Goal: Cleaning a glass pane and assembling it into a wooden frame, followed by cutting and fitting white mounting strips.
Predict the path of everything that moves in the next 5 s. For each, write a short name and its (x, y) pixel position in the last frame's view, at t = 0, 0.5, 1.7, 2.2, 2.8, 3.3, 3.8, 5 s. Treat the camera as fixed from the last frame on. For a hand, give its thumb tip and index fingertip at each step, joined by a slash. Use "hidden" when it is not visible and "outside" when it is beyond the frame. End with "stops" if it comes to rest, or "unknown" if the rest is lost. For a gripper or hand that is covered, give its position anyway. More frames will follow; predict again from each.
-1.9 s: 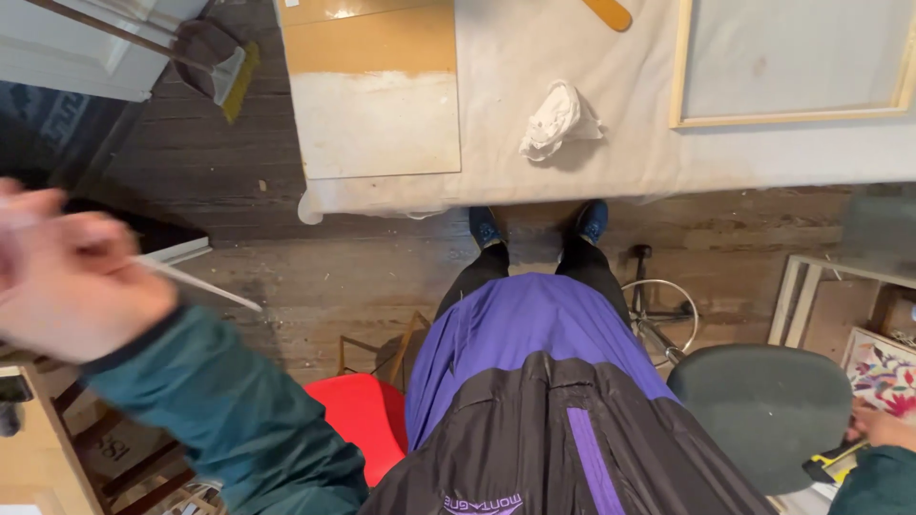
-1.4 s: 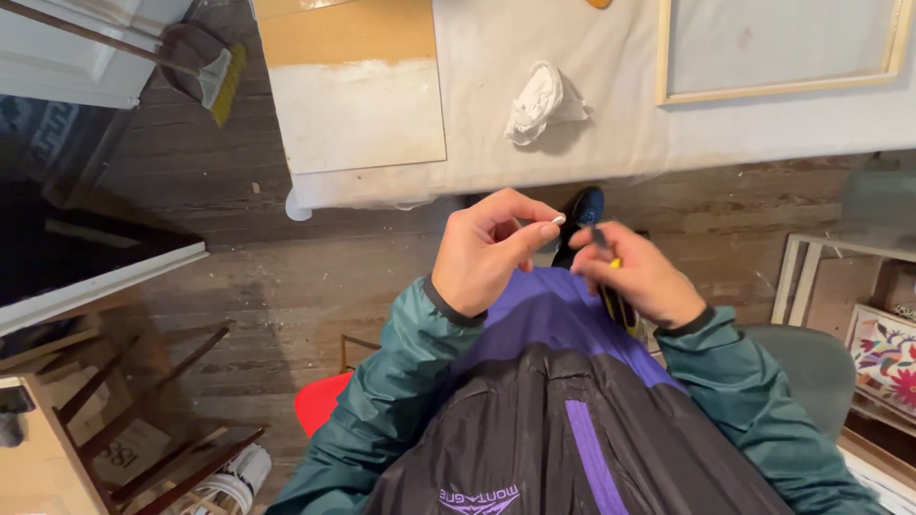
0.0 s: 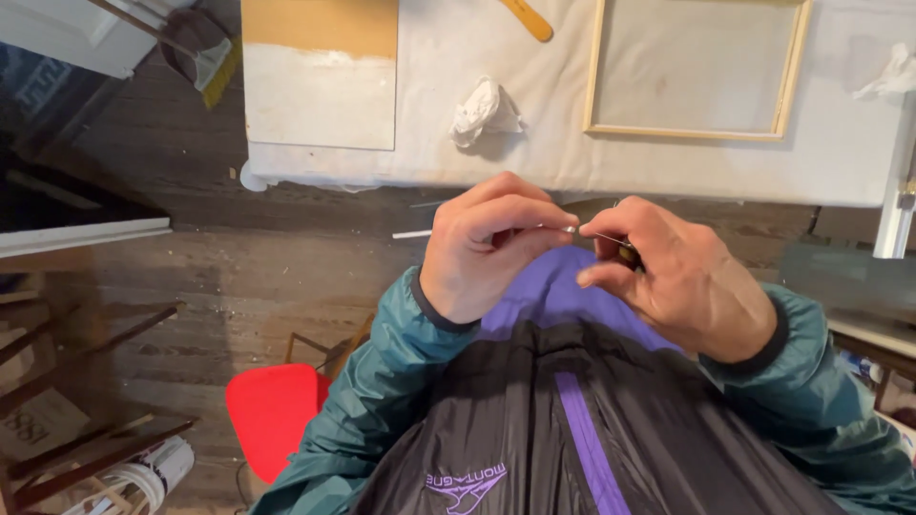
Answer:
yellow and black utility knife: (624, 252) (647, 242) (645, 268) (621, 236) (724, 215) (738, 218) (647, 224) (609, 257)
thin white mounting strip: (479, 232) (536, 248) (501, 213) (474, 250) (568, 209) (577, 204) (497, 234) (478, 192)
left hand: (559, 242)/(565, 221) (569, 274)/(582, 248) (499, 222)/(512, 168) (541, 252)/(538, 213) (493, 230)/(499, 212) (430, 189)/(395, 132) (572, 220)/(576, 201) (578, 254)/(583, 234)
right hand: (582, 277)/(596, 229) (577, 269)/(625, 232) (612, 236)/(608, 217) (568, 252)/(566, 237) (721, 179)/(711, 185) (728, 185)/(721, 189) (639, 200)/(632, 177) (600, 257)/(599, 236)

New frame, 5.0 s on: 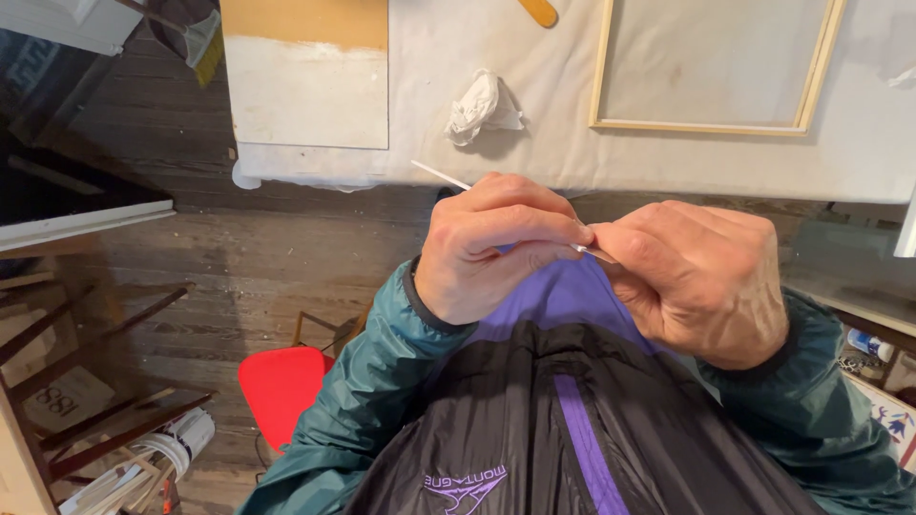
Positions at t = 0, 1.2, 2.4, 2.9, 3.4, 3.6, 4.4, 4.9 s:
yellow and black utility knife: (604, 256) (598, 263) (595, 212) (591, 212) (587, 214) (589, 214) stops
thin white mounting strip: (465, 187) (452, 196) (541, 181) (537, 184) (535, 187) (537, 186) (558, 174) (558, 178)
left hand: (571, 253)/(577, 233) (567, 261)/(573, 244) (535, 190)/(537, 195) (530, 194)/(534, 198) (531, 194)/(532, 199) (534, 192)/(534, 194) (549, 188)/(551, 181) (551, 186)/(556, 180)
right hand: (595, 255)/(594, 234) (588, 272)/(592, 252) (595, 235)/(591, 172) (593, 239)/(579, 175) (594, 245)/(579, 180) (593, 242)/(579, 178) (607, 229)/(599, 167) (610, 225)/(607, 165)

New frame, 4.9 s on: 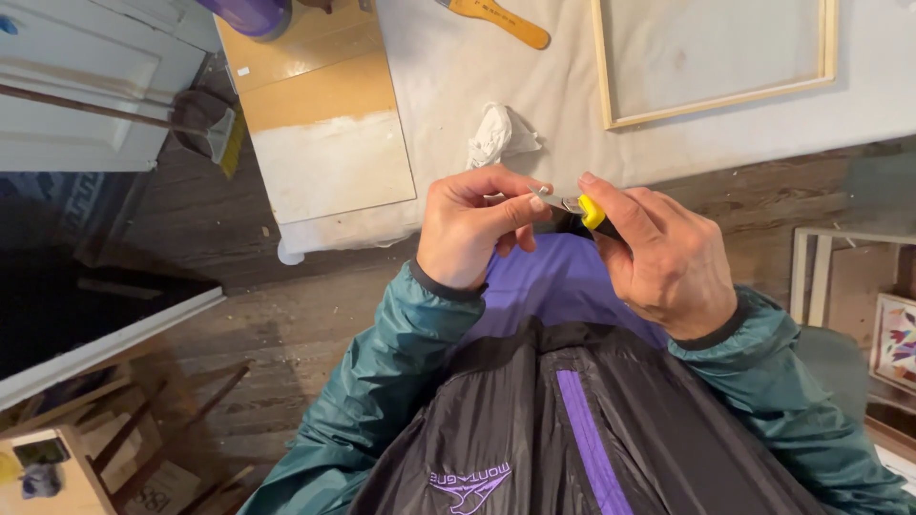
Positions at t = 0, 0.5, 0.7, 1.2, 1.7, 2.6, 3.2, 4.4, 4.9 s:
yellow and black utility knife: (593, 213) (617, 216) (662, 206) (847, 170) outside stops
thin white mounting strip: (542, 192) (572, 187) (573, 194) (706, 181) (899, 66) (730, 63) (720, 17) outside outside
left hand: (537, 200)/(541, 194) (567, 198)/(568, 198) (573, 204)/(571, 201) (598, 133)/(603, 130) (674, 50)/(676, 49) (621, 50)/(617, 45) (619, 20)/outside (617, 12)/(622, 7) (626, 15)/(637, 4)
right hand: (601, 231)/(586, 175) (626, 234)/(630, 179) (643, 216)/(670, 174) (833, 184)/(862, 165) (894, 128)/(908, 82) (829, 106)/(828, 97) (807, 37)/(810, 29) (844, 10)/outside (854, 28)/(860, 19)

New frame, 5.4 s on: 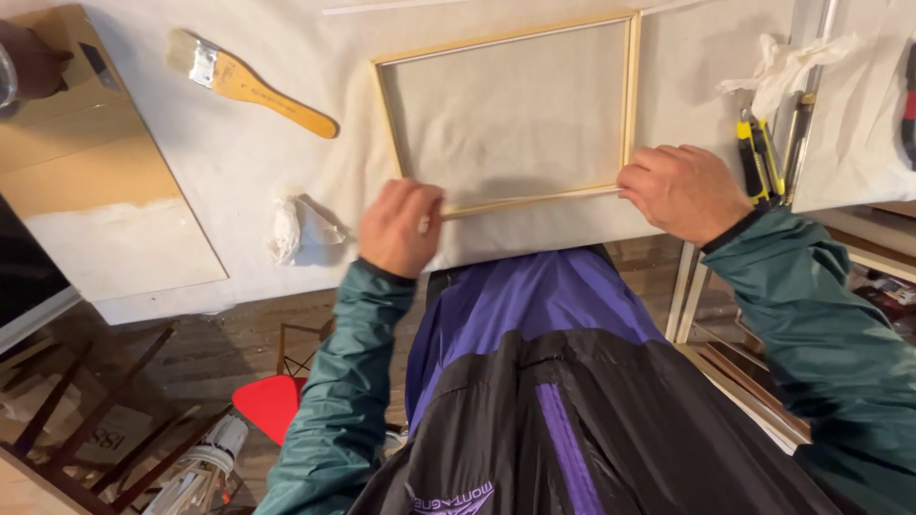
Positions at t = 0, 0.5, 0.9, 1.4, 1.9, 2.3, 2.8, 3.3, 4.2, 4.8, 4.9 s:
yellow and black utility knife: (757, 154) (757, 154) (748, 136) (483, 177) (234, 231) (214, 245) (216, 247) (225, 243) (295, 254) (319, 312) (333, 310)
thin white mounting strip: (527, 199) (502, 230) (414, 301) (185, 385) (155, 343) (153, 335) (151, 336) (154, 337) (175, 267) (283, 311) (298, 310)
left hand: (437, 199)/(439, 192) (620, 242)/(640, 218) (493, 270)/(503, 252) (188, 288)/(176, 284) (167, 268)/(154, 251) (169, 267)/(155, 246) (169, 269)/(155, 247) (174, 270)/(159, 248) (170, 281)/(157, 264) (289, 321)/(289, 314) (305, 321)/(305, 314)
right hand: (622, 201)/(629, 189) (670, 220)/(677, 184) (726, 154)/(764, 120) (465, 220)/(469, 186) (221, 265)/(233, 240) (218, 269)/(195, 246) (229, 264)/(206, 244) (237, 262)/(226, 249) (273, 281)/(272, 252) (296, 330)/(312, 328) (313, 331)/(329, 328)

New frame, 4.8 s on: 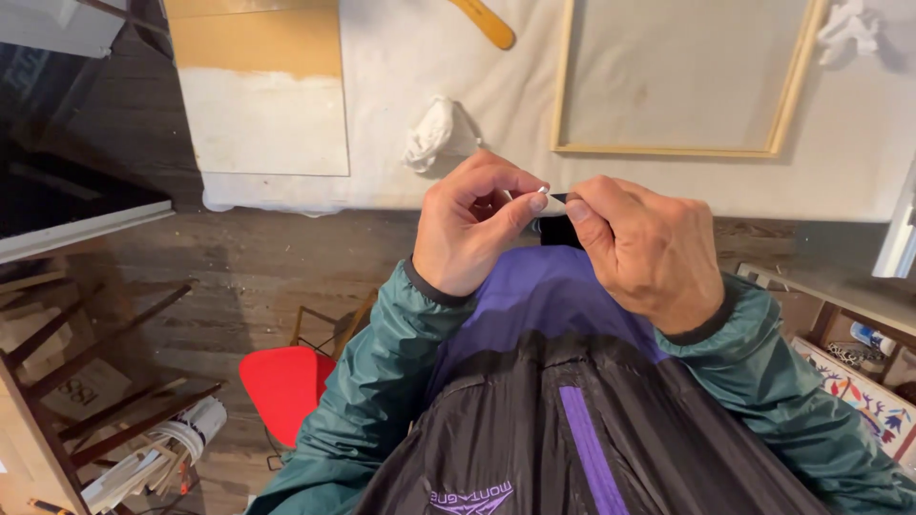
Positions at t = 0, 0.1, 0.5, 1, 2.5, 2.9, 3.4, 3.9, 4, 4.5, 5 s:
yellow and black utility knife: (561, 203) (579, 203) (680, 236) (762, 276) outside (788, 215) (783, 217) (789, 249) (792, 250) (784, 254) (844, 283)
thin white mounting strip: (527, 193) (543, 195) (653, 221) (684, 239) (492, 50) (749, 194) (692, 205) (652, 162) (656, 163) (657, 162) (710, 206)
left hand: (540, 200)/(539, 194) (557, 203)/(557, 197) (649, 231)/(651, 224) (680, 254)/(691, 230) (505, 56)/(520, 42) (744, 203)/(754, 189) (762, 218)/(777, 204) (767, 242)/(792, 223) (771, 244)/(797, 224) (773, 246)/(804, 226) (751, 213)/(760, 196)
right hand: (574, 198)/(582, 202) (592, 201)/(600, 205) (689, 232)/(709, 239) (705, 266)/(700, 242) outside (802, 224)/(780, 216) (796, 222)/(806, 222) (804, 250)/(817, 237) (807, 253)/(817, 237) (801, 255)/(812, 241) (858, 219)/(811, 226)

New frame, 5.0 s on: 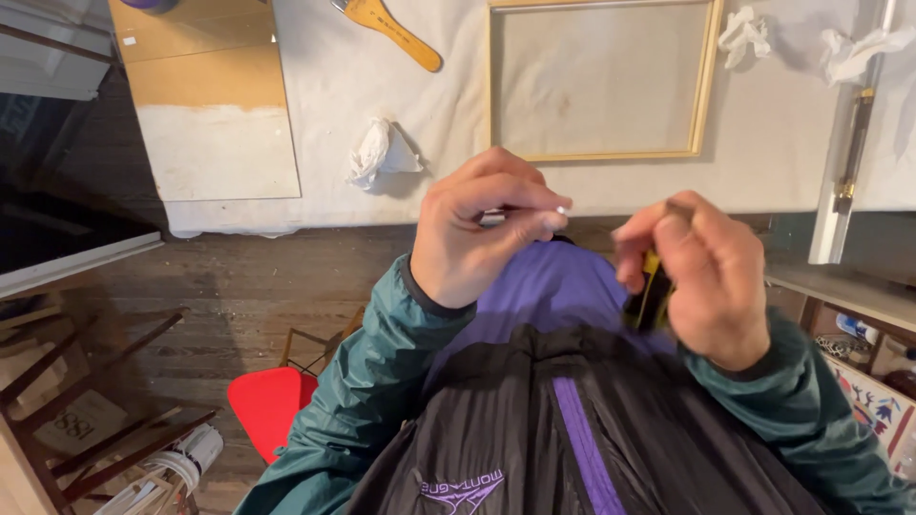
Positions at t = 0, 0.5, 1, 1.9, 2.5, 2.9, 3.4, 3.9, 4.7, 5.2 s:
yellow and black utility knife: (654, 276) (608, 209) (575, 203) (552, 208) (467, 230) (468, 189) (445, 242) (525, 176) (526, 191) (472, 248)
thin white mounting strip: (522, 215) (537, 177) (528, 177) (505, 188) (418, 221) (371, 221) (274, 252) (335, 231) (343, 267) (451, 241)
left hand: (557, 219)/(560, 204) (532, 185)/(530, 188) (521, 187)/(521, 193) (499, 201)/(501, 201) (415, 232)/(416, 222) (367, 231)/(370, 219) (101, 256)/(96, 243) (177, 242)/(177, 236) (448, 231)/(456, 207) (449, 243)/(448, 227)
right hand: (656, 218)/(627, 226) (602, 235)/(611, 176) (596, 232)/(580, 165) (569, 239)/(553, 173) (497, 252)/(457, 199) (453, 228)/(453, 194) (432, 267)/(428, 273) (496, 206)/(492, 197) (529, 194)/(509, 155) (492, 249)/(475, 236)

